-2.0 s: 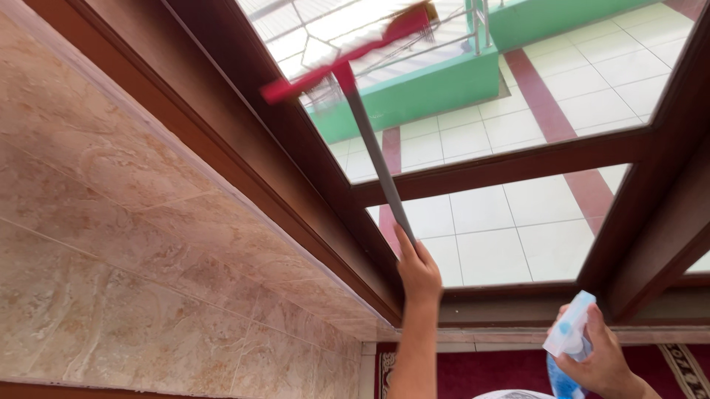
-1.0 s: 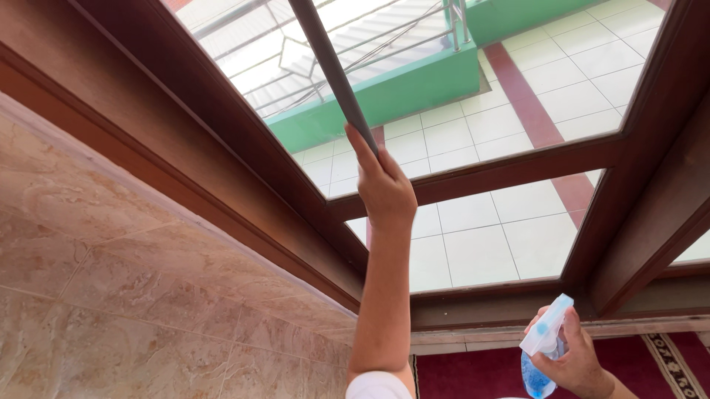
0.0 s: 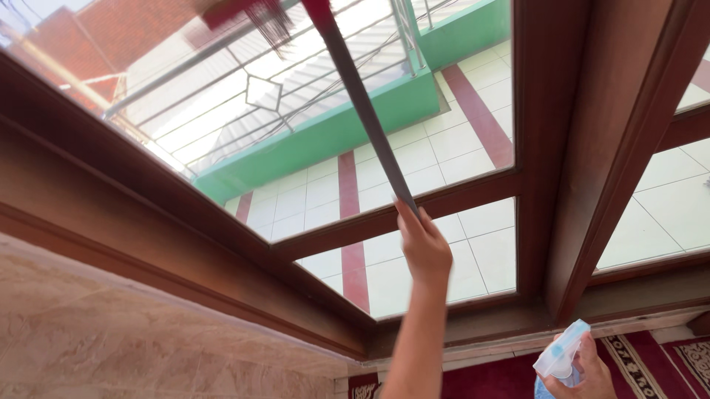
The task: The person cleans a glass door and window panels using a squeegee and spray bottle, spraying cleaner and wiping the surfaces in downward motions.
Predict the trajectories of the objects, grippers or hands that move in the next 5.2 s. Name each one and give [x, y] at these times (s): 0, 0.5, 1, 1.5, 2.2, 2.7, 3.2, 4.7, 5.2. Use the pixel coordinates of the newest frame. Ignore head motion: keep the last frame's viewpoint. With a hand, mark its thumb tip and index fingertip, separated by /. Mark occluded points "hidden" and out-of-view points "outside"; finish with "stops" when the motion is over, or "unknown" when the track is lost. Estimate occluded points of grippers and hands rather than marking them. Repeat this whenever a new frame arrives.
red squeegee with gray handle: [355, 86] [393, 49] [415, 216] [320, 149] [284, 122] [292, 201] [316, 166] [277, 140] [297, 168]
spray bottle of blue cleaner: [558, 366] [551, 366] [562, 369] [555, 379] [497, 378] [440, 291] [415, 244] [558, 359] [542, 372]
left hand: [424, 215]/[393, 199] [437, 185]/[407, 164] [435, 321]/[415, 303] [386, 250]/[361, 237] [350, 213]/[317, 197] [353, 304]/[327, 286] [368, 283]/[346, 265] [356, 230]/[327, 218] [354, 264]/[334, 250]
right hand: [546, 371]/[583, 326] [541, 365]/[583, 327] [552, 364]/[573, 323] [549, 377]/[593, 332] [483, 374]/[509, 310] [411, 284]/[417, 243] [399, 252]/[399, 226] [541, 346]/[546, 318] [527, 360]/[533, 331]

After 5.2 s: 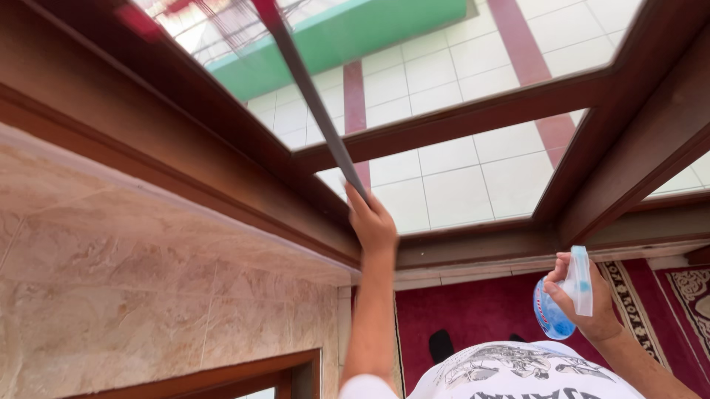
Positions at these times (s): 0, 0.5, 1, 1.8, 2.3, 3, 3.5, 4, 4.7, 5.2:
red squeegee with gray handle: [302, 80] [355, 203] [310, 107] [336, 85] [414, 176] [440, 111] [379, 87] [453, 173] [460, 166] [454, 177]
spray bottle of blue cleaner: [564, 297] [561, 307] [560, 309] [521, 256] [518, 273] [693, 346] outside outside outside outside
left hand: [370, 194]/[347, 178] [397, 279]/[376, 266] [385, 203]/[359, 191] [414, 185]/[380, 170] [454, 268]/[430, 251] [476, 220]/[455, 200] [454, 182]/[422, 171] [515, 269]/[485, 254] [509, 270]/[487, 254] [501, 278]/[477, 260]
right hand: [548, 287]/[558, 258] [547, 295]/[556, 269] [551, 300]/[562, 272] [496, 248]/[502, 223] [494, 263]/[504, 235] [669, 329]/[706, 302] outside outside outside outside

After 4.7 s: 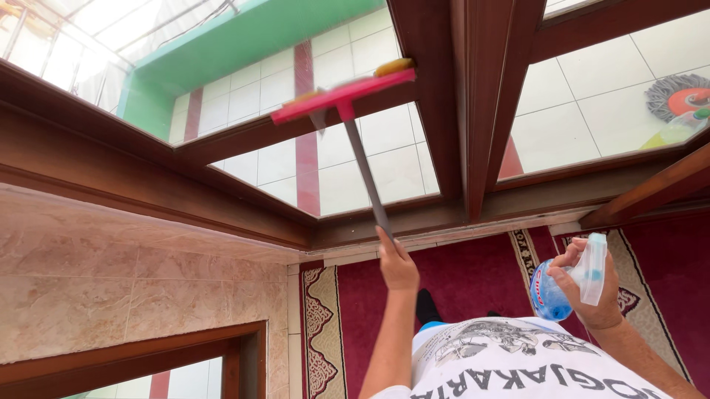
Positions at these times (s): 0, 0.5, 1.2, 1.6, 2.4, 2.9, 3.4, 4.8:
red squeegee with gray handle: [358, 150] [353, 160] [357, 132] [293, 43] outside [351, 95] outside outside
spray bottle of blue cleaner: [566, 283] [552, 289] [564, 296] [564, 294] [561, 294] [558, 294] [559, 291] [520, 290]
left hand: [400, 243]/[379, 228] [393, 250]/[371, 234] [395, 226]/[375, 212] [365, 164]/[338, 149] [348, 94]/[314, 70] [397, 192]/[372, 177] [366, 104]/[333, 84] [366, 142]/[336, 121]
right hand: [554, 273]/[572, 244] [539, 283]/[553, 252] [554, 290]/[571, 259] [554, 288]/[573, 259] [551, 283]/[571, 253] [547, 284]/[567, 254] [548, 280]/[568, 250] [506, 280]/[523, 249]

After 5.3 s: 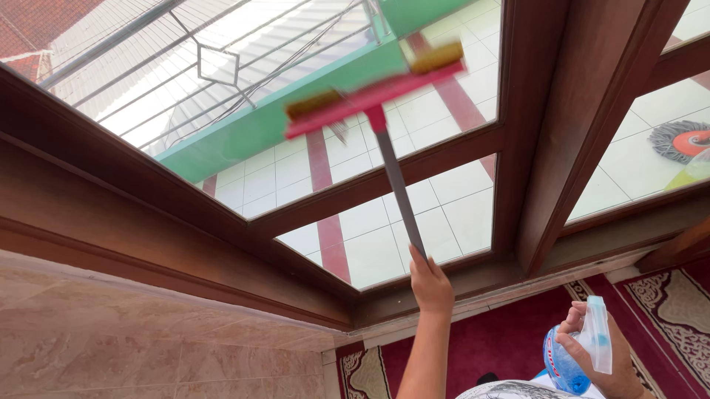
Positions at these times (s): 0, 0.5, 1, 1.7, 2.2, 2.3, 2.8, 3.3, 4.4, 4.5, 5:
red squeegee with gray handle: [392, 166] [311, 63] [360, 178] [374, 168] [330, 55] [332, 59] [387, 125] [354, 81] [348, 59] [362, 56] [394, 105]
spray bottle of blue cleaner: [578, 349] [600, 355] [605, 360] [563, 359] [567, 367] [568, 367] [551, 351] [525, 319] [416, 248] [415, 256] [383, 359]
left hand: [431, 260]/[409, 244] [378, 160]/[344, 148] [421, 266]/[395, 254] [422, 264]/[399, 248] [381, 160]/[349, 141] [384, 166]/[353, 148] [423, 232]/[398, 212] [420, 198]/[378, 166] [427, 249]/[417, 222] [431, 266]/[416, 234] [395, 364]/[385, 343]
right hand: [561, 340]/[572, 305] [581, 346]/[588, 309] [586, 346]/[594, 313] [546, 348]/[554, 315] [549, 357]/[560, 323] [554, 356]/[565, 324] [534, 341]/[542, 309] [512, 327]/[509, 266] [359, 138]/[367, 72] [366, 140]/[378, 81] [402, 168]/[405, 139]

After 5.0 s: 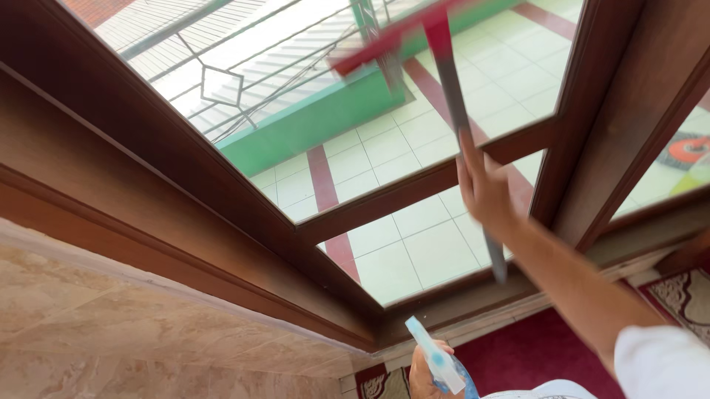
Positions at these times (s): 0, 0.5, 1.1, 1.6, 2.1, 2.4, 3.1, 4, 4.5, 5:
red squeegee with gray handle: [455, 102] [476, 144] [500, 70] [470, 164] [409, 213] [361, 209] [367, 245] [393, 243] [400, 176] [416, 162]
spray bottle of blue cleaner: [446, 369] [429, 381] [455, 386] outside outside outside outside outside outside outside
left hand: [462, 373]/[444, 351] [446, 377]/[422, 348] outside/[446, 345] outside/[435, 359] outside/[402, 371] outside/[383, 376] outside/[362, 372] outside/[380, 377] outside/[391, 376] outside/[405, 370]
right hand: [460, 166]/[470, 134] [470, 200]/[485, 171] [485, 122]/[507, 88] [461, 217]/[477, 188] [410, 254]/[416, 228] [368, 258]/[366, 231] [377, 291]/[376, 264] [399, 285]/[399, 257] [405, 224]/[412, 201] [414, 200]/[424, 175]

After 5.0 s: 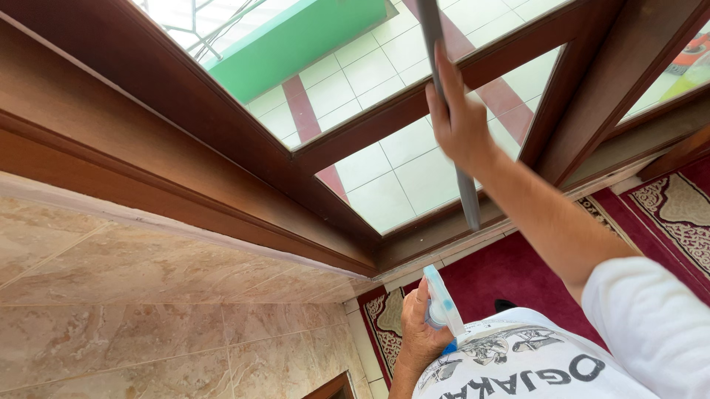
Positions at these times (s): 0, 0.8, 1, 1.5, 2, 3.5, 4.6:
red squeegee with gray handle: [433, 39] [480, 13] [487, 6] [508, 50] [475, 112] [421, 104] [386, 157]
spray bottle of blue cleaner: [442, 310] [452, 299] [455, 299] [454, 295] [452, 294] [447, 300] [431, 313]
left hand: [463, 321]/[428, 276] [467, 307]/[436, 266] [472, 306]/[438, 267] [469, 303]/[439, 263] [470, 302]/[435, 261] [460, 312]/[429, 270] [446, 323]/[414, 282]
right hand: [430, 93]/[445, 52] [470, 69]/[491, 26] [477, 70]/[499, 28] [503, 108]/[517, 82] [470, 167]/[483, 134] [425, 154]/[433, 123] [406, 201]/[402, 173]

